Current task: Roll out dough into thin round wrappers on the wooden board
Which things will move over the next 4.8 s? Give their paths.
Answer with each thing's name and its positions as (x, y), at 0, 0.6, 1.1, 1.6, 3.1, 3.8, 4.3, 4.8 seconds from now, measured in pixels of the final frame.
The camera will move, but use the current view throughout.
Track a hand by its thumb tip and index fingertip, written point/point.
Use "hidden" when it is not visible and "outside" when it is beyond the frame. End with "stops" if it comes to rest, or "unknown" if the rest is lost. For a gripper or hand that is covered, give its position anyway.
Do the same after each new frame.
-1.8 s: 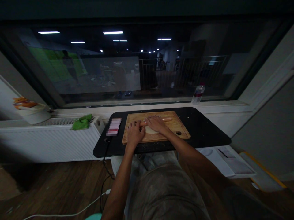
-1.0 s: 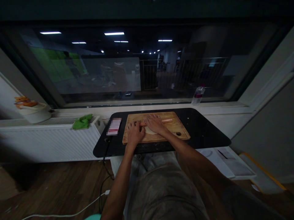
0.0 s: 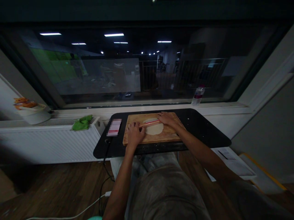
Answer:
wooden rolling pin with red and white label: (150, 123) (152, 125) (150, 123) (149, 123) (143, 121) (145, 122) (148, 121) (149, 122)
right hand: (159, 116)/(156, 116) (162, 123)/(164, 119) (160, 117)/(158, 118) unknown

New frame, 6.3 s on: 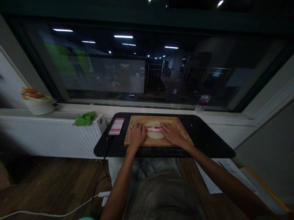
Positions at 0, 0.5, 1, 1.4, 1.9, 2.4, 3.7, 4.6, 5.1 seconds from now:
right hand: (161, 129)/(159, 123) (157, 118)/(156, 118) (161, 121)/(157, 120) (164, 128)/(162, 124) (165, 131)/(163, 125) (158, 117)/(158, 114) (163, 127)/(160, 123) (159, 120)/(156, 119) (165, 125)/(164, 125)

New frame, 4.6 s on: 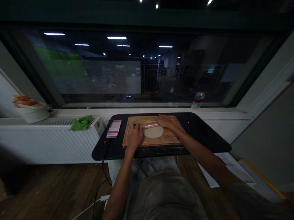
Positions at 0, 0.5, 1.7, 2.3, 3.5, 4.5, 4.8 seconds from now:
right hand: (157, 120)/(154, 119) (162, 124)/(161, 124) (163, 129)/(160, 127) (163, 127)/(159, 126) (164, 128)/(159, 126) (167, 135)/(159, 128) (162, 126)/(159, 122)

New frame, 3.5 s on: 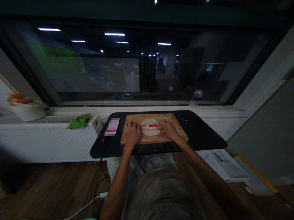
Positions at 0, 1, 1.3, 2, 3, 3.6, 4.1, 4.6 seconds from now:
right hand: (162, 125)/(157, 124) (165, 132)/(158, 125) (161, 123)/(157, 120) (161, 134)/(159, 127) (161, 134)/(158, 129) (159, 125)/(157, 125) (160, 134)/(157, 129) (158, 130)/(154, 127)

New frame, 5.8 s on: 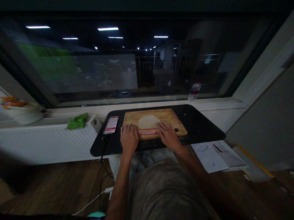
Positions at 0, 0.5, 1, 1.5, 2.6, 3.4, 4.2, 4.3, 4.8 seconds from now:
wooden rolling pin with red and white label: (147, 131) (147, 127) (147, 130) (146, 127) (147, 127) (147, 129) (146, 125) stops
left hand: (134, 129)/(135, 126) (136, 125)/(136, 125) (137, 127)/(138, 126) (137, 123)/(138, 124) stops
right hand: (157, 130)/(153, 126) (154, 118)/(152, 119) (157, 126)/(155, 122) (154, 119)/(154, 122) (154, 118)/(153, 119) (156, 129)/(156, 123) (155, 116)/(154, 117) (155, 119)/(154, 119) (154, 124)/(153, 122)

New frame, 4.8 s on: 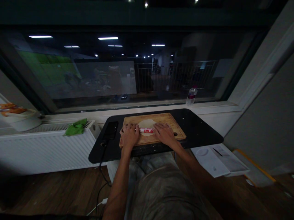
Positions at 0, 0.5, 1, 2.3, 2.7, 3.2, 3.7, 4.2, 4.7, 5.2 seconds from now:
wooden rolling pin with red and white label: (146, 131) (146, 129) (145, 130) (145, 129) (145, 127) (144, 126) (144, 125) (144, 128) (143, 126) (142, 124)
right hand: (153, 129)/(152, 126) (153, 121)/(153, 123) (153, 131)/(153, 128) (153, 123)/(153, 124) (151, 119)/(152, 121) (149, 118)/(150, 119) (142, 120)/(141, 120) (144, 122)/(146, 122) (142, 120)/(143, 121) (141, 120)/(140, 120)

